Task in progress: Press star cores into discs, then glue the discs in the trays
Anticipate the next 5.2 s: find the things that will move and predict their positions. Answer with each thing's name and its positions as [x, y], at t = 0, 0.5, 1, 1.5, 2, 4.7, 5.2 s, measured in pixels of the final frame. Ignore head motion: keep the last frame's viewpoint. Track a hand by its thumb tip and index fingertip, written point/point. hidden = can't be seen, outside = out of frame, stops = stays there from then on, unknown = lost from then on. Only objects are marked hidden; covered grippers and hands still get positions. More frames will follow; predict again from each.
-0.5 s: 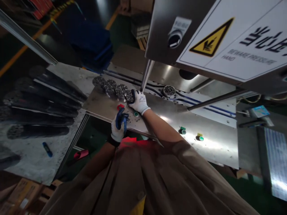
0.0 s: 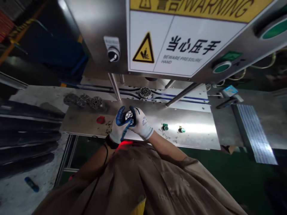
star-patterned metal rotor core: [129, 116] [144, 90] [143, 88] [144, 92] stops
left hand: [130, 119]/[124, 107] [114, 127]/[113, 120] [116, 129]/[121, 125] unknown
right hand: [125, 124]/[128, 107] [139, 95]/[143, 84] [139, 98]/[147, 83] [160, 130]/[167, 125] [153, 135]/[154, 127] unknown

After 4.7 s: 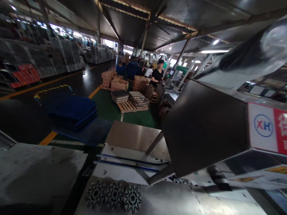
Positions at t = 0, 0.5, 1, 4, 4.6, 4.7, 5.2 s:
star-patterned metal rotor core: [132, 199] [132, 199] [132, 199] [132, 199] [124, 192] [129, 192] [148, 205]
star-patterned metal rotor core: [114, 195] [114, 195] [114, 195] [114, 195] [107, 193] [112, 194] [130, 202]
star-patterned metal rotor core: [96, 195] [96, 195] [96, 195] [96, 195] [101, 195] [102, 195] [112, 198]
star-patterned metal rotor core: hidden hidden hidden hidden [88, 193] [91, 194] [93, 196]

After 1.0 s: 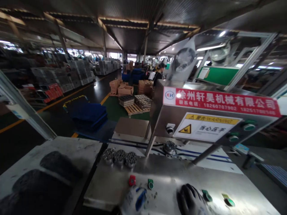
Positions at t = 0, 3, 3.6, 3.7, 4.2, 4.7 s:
star-patterned metal rotor core: [130, 159] [130, 159] [128, 157] [131, 157] [142, 160] [142, 160]
star-patterned metal rotor core: [119, 158] [119, 158] [117, 156] [120, 157] [131, 158] [131, 158]
star-patterned metal rotor core: [109, 156] [109, 156] [113, 155] [114, 155] [120, 155] [120, 155]
right hand: [180, 191]/[181, 185] [144, 179]/[144, 162] [124, 175]/[122, 155] [127, 175]/[125, 155] [160, 169]/[161, 168] [179, 181]/[178, 182]

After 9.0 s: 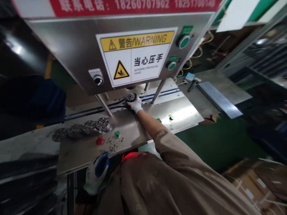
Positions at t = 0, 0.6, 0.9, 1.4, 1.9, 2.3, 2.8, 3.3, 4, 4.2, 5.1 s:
star-patterned metal rotor core: [131, 98] [131, 105] [124, 125] [138, 137] [144, 133] [143, 131] [141, 129] [143, 132] [143, 134] [142, 133] [144, 128]
right hand: [127, 102]/[133, 94] [126, 112]/[132, 99] [122, 135]/[126, 117] [139, 146]/[137, 132] unknown

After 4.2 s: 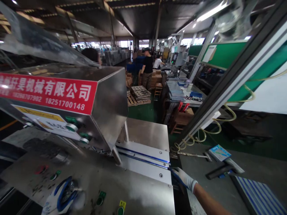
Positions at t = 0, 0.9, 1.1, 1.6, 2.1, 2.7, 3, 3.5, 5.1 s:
star-patterned metal rotor core: [69, 192] [72, 187] [73, 186] [75, 185] [76, 184] [76, 186] [77, 187] [77, 185] [74, 182]
left hand: [72, 192]/[69, 182] [77, 190]/[71, 177] [78, 191]/[75, 173] [76, 192]/[81, 172] [74, 193]/[82, 172] [76, 190]/[82, 173] [76, 189]/[83, 173] [75, 192]/[83, 173] [81, 183]/[85, 163]

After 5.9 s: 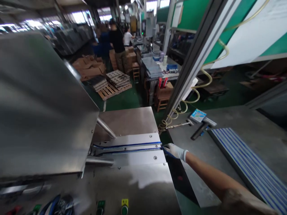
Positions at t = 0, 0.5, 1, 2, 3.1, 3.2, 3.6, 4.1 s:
star-patterned metal rotor core: [62, 212] [65, 209] [65, 213] [66, 210] [64, 210] [60, 213] [62, 211] [67, 207]
right hand: [158, 147]/[164, 153] [159, 156]/[160, 157] unknown

